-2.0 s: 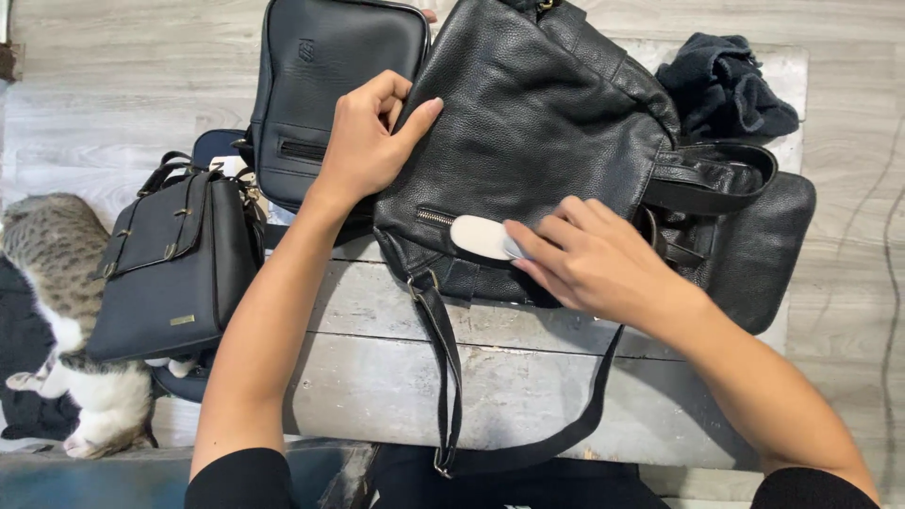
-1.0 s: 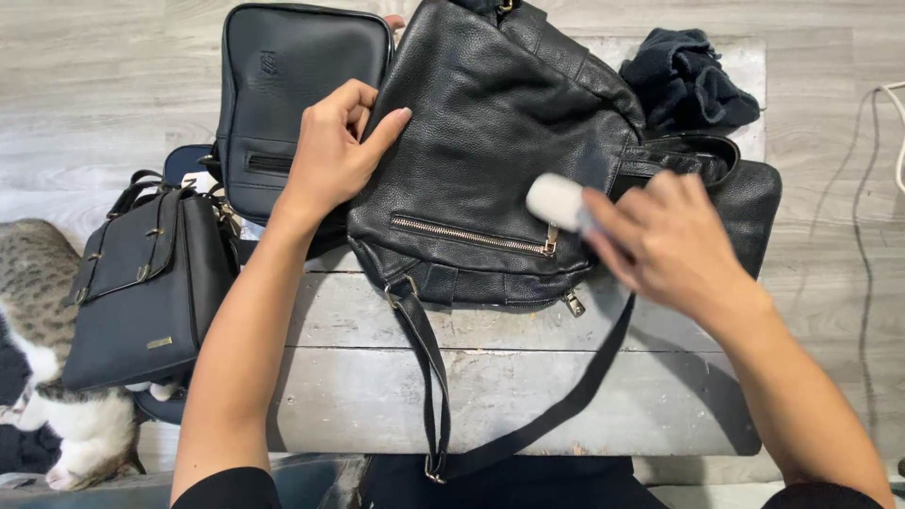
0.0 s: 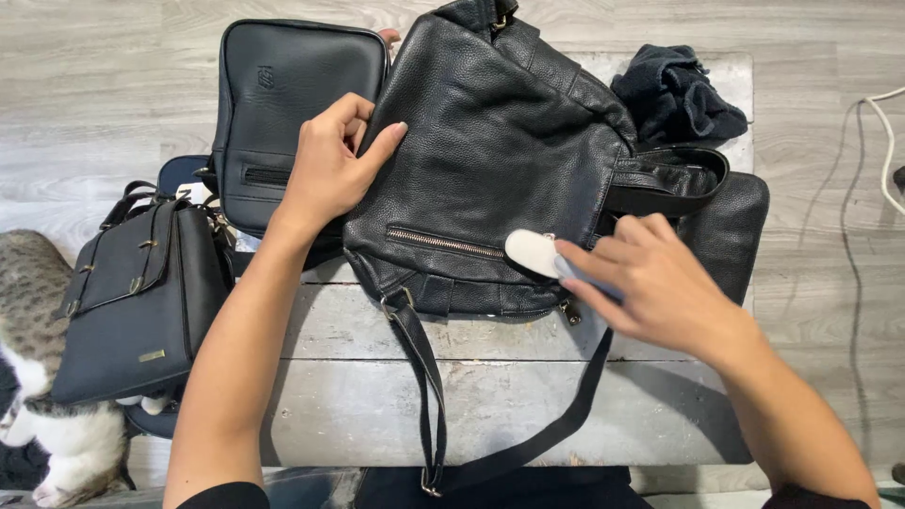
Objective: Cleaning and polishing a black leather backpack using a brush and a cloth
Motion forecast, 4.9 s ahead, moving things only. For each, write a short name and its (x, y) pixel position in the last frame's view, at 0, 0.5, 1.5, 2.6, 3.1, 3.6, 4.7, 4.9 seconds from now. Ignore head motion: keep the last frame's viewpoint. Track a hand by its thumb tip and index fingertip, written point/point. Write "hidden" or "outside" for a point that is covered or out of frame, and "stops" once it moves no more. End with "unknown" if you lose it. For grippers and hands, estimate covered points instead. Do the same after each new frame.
white cleaning brush: (563, 264) (601, 149) (565, 187) (601, 151) (600, 170) (602, 161) (580, 130) (538, 95)
right hand: (566, 288)/(554, 245) (606, 169)/(613, 121) (525, 151)/(570, 157) (567, 104)/(616, 120) (565, 130)/(611, 140) (572, 118)/(623, 135) (569, 140)/(595, 132) (531, 107)/(552, 97)

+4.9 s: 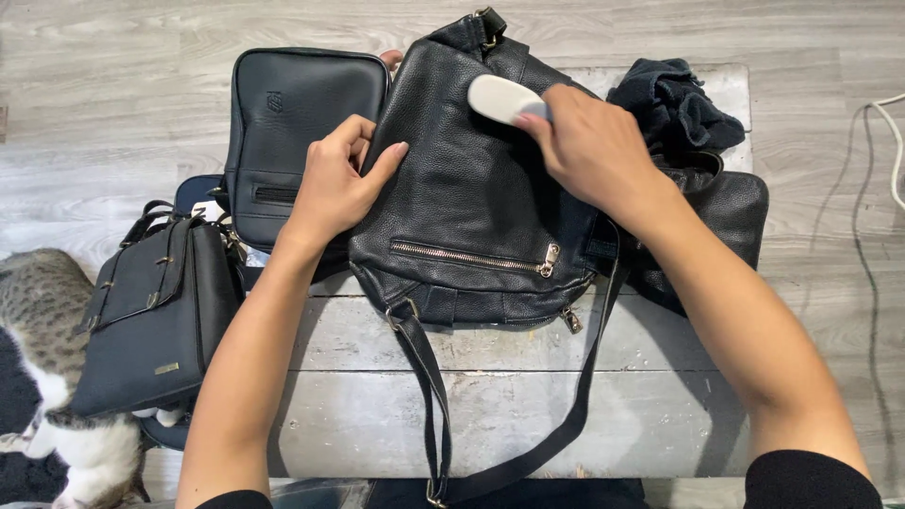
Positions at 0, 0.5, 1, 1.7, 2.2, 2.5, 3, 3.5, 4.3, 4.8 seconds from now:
white cleaning brush: (534, 110) (611, 157) (594, 157) (621, 160) (540, 145) (525, 193) (493, 222) (493, 213) (502, 146) (508, 153)
right hand: (527, 122)/(548, 112) (595, 161)/(638, 171) (577, 163)/(614, 177) (611, 167)/(637, 171) (535, 149)/(559, 153) (517, 198)/(535, 193) (484, 228)/(510, 222) (482, 220)/(513, 218) (491, 153)/(530, 154) (498, 163)/(535, 161)

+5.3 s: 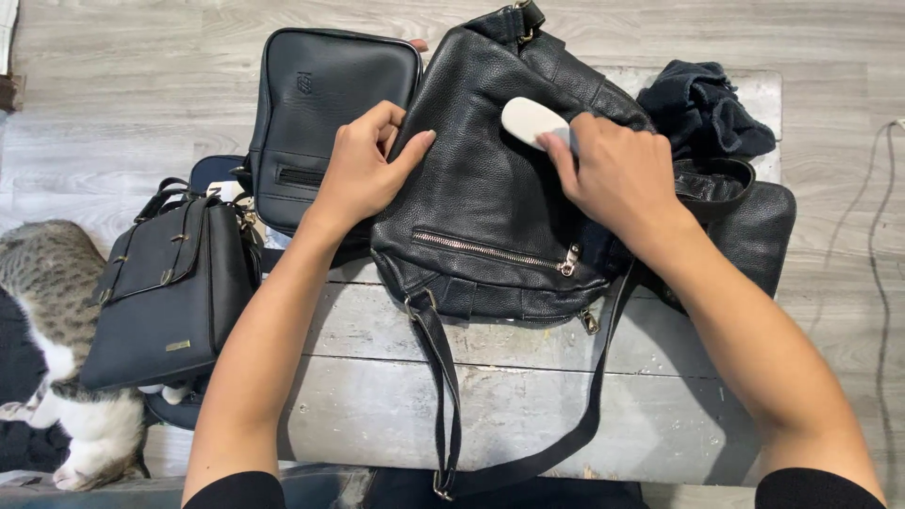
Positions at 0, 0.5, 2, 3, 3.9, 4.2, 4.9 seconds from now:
white cleaning brush: (563, 136) (564, 145) (522, 363) (530, 377) stops
dark polishing cloth: (703, 112) (703, 112) (703, 112) (597, 36) (405, 221) (485, 70) (465, 188)
left hand: (428, 136)/(413, 137) (426, 135)/(412, 136) (436, 132)/(401, 145) (408, 117)/(416, 119) (375, 111)/(428, 125) (391, 110)/(416, 129) (416, 121)/(422, 127)
right hand: (550, 143)/(586, 146) (553, 152)/(586, 155) (508, 386)/(547, 355) (617, 82)/(591, 37) (423, 227)/(408, 207) (499, 64)/(491, 36) (482, 189)/(478, 178)

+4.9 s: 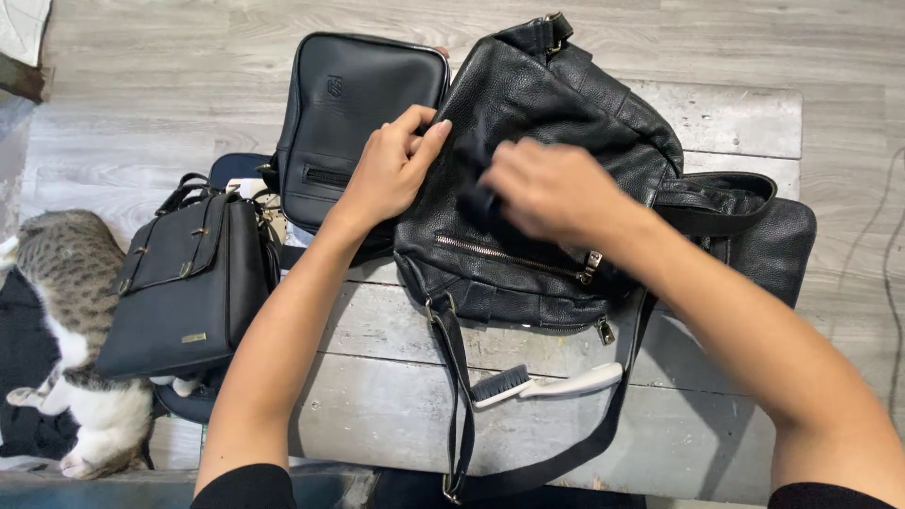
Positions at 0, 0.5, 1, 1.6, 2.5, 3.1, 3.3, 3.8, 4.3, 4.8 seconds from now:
dark polishing cloth: (488, 195) (511, 191) (548, 131) (553, 251) (616, 203) (586, 262) (573, 260) (628, 177) (642, 165) (642, 165)
right hand: (505, 196)/(501, 185) (513, 222)/(502, 188) (567, 151)/(566, 144) (560, 282)/(556, 257) (616, 231)/(623, 200) (590, 265)/(592, 230) (582, 249)/(579, 209) (626, 193)/(625, 158) (597, 280)/(576, 257) (601, 281)/(597, 269)

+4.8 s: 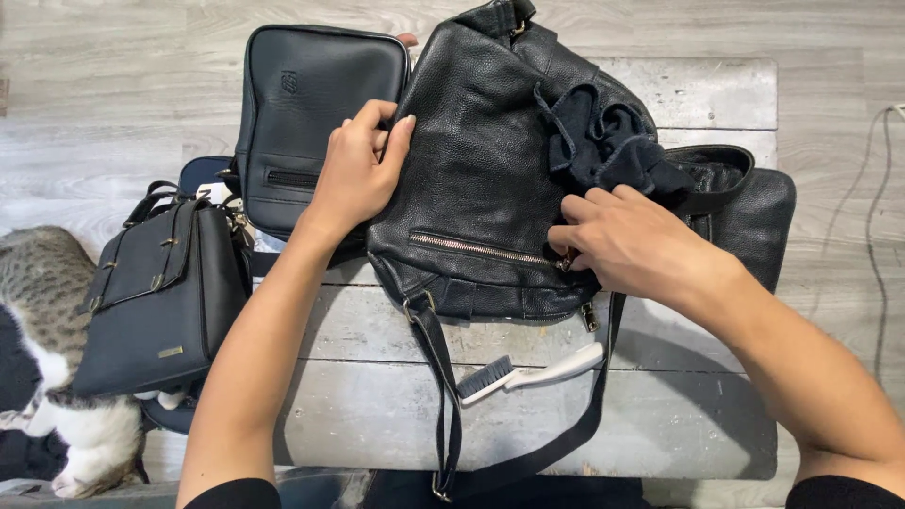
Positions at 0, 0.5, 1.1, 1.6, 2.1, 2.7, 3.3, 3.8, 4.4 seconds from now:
dark polishing cloth: (607, 144) (607, 144) (592, 136) (563, 232) (566, 211) (599, 136) (573, 287) (496, 268) (514, 266)
right hand: (577, 267)/(573, 256) (549, 267)/(537, 246) (586, 182)/(584, 127) (563, 260)/(572, 219) (562, 245)/(575, 199) (583, 166)/(601, 129) (578, 312)/(566, 276) (494, 287)/(484, 254) (558, 304)/(519, 278)

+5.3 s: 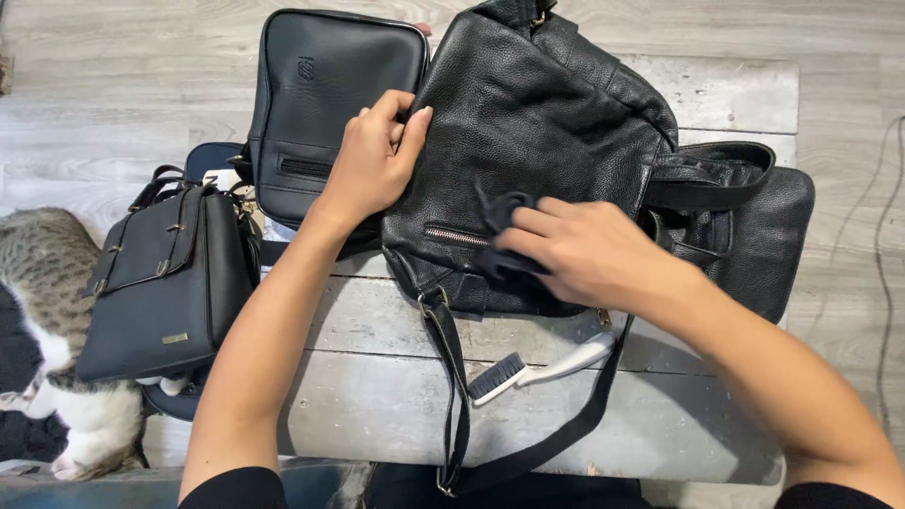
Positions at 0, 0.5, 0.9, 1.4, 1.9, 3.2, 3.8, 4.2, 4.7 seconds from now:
white cleaning brush: (537, 372) (537, 372) (537, 372) (539, 367) (646, 186) (664, 171) (524, 219) (547, 241) (567, 258)
dark polishing cloth: (512, 238) (518, 224) (401, 179) (372, 314) (361, 318) stops
black leather backpack: (539, 167) (569, 156) (569, 156) (569, 156) (575, 162) (612, 139) (601, 140) stops
left hand: (429, 115)/(419, 128) (462, 183)/(463, 120) (424, 186)/(419, 123) (399, 334)/(386, 279) (427, 230)/(380, 227) (471, 100)/(454, 105) (458, 178)/(470, 117) (456, 177)/(468, 125) (456, 178)/(471, 130)
right hand: (538, 266)/(504, 241) (508, 225)/(505, 175) (559, 273)/(555, 216) (556, 372)/(570, 362) (622, 210)/(646, 188) (645, 198)/(674, 182) (527, 245)/(513, 206) (551, 264)/(536, 227) (578, 289)/(556, 251)

